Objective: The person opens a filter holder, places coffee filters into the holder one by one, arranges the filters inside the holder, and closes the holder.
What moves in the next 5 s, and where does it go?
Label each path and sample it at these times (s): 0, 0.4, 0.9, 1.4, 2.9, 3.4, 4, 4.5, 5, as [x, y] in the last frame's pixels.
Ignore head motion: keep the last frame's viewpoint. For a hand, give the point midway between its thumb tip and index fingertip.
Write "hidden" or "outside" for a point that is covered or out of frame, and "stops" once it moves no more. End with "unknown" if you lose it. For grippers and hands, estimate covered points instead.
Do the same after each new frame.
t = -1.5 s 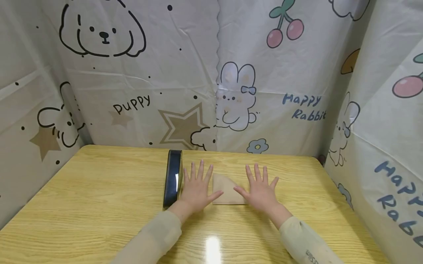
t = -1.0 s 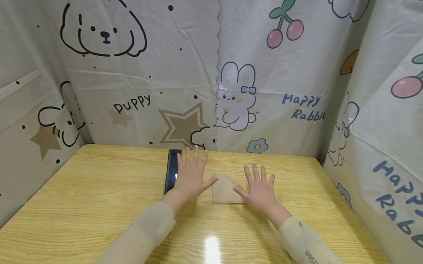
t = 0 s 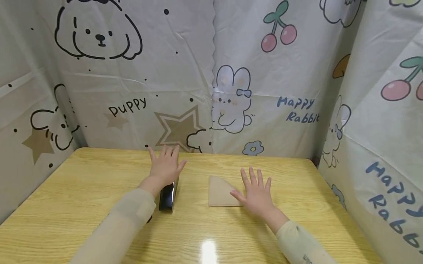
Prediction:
black filter holder with translucent lid: [169, 189] [170, 188] [172, 186] [174, 187] [183, 198] [182, 196] [181, 195] [180, 200] [179, 201]
left hand: [180, 152] [177, 153] [177, 154] [177, 158] [183, 173] [186, 179] [178, 190] stops

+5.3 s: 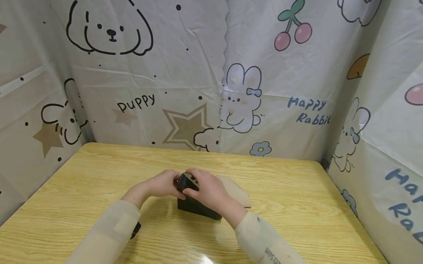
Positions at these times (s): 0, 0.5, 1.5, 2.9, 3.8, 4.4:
left hand: [184, 191] [184, 190] [180, 191] [174, 190] [175, 193] [176, 193]
right hand: [181, 179] [186, 177] [202, 176] [214, 176] [228, 182] [233, 185]

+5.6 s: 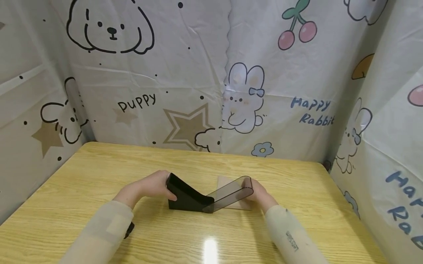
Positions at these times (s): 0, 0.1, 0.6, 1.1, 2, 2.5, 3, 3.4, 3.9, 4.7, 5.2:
brown paper coffee filter: [233, 194] [233, 193] [233, 188] [238, 182] [244, 169] [240, 154] [226, 152] [214, 159] [205, 168] [198, 175] [194, 179]
right hand: [235, 190] [234, 188] [242, 185] [243, 180] [249, 168] [246, 155] [233, 153] [221, 159] [212, 166] [204, 174] [201, 179]

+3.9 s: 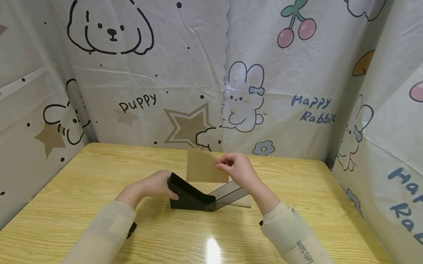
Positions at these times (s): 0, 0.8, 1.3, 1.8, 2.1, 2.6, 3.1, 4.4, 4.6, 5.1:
brown paper coffee filter: [205, 167] [198, 174] [195, 178] [193, 180] [192, 181] [189, 183] [189, 184] [190, 186] [190, 187] [193, 190]
right hand: [212, 165] [205, 173] [201, 178] [199, 181] [198, 183] [197, 185] [197, 187] [197, 191] [197, 191] [206, 176]

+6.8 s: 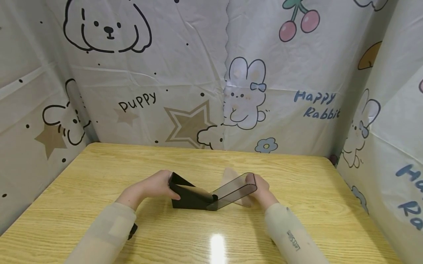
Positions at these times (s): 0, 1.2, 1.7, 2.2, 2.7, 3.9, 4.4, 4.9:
brown paper coffee filter: [236, 186] [249, 169] [249, 158] [244, 152] [235, 153] [208, 168] [203, 171] [199, 175]
right hand: [243, 185] [254, 168] [254, 158] [250, 153] [242, 154] [215, 167] [209, 171] [205, 173]

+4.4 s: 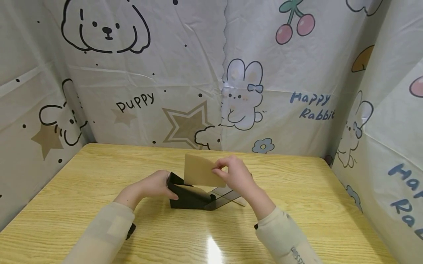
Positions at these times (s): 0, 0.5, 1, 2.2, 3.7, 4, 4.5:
brown paper coffee filter: [202, 171] [198, 174] [194, 177] [189, 179] [188, 183] [188, 183] [190, 188]
right hand: [207, 171] [203, 173] [201, 177] [197, 177] [194, 187] [197, 188] [195, 191]

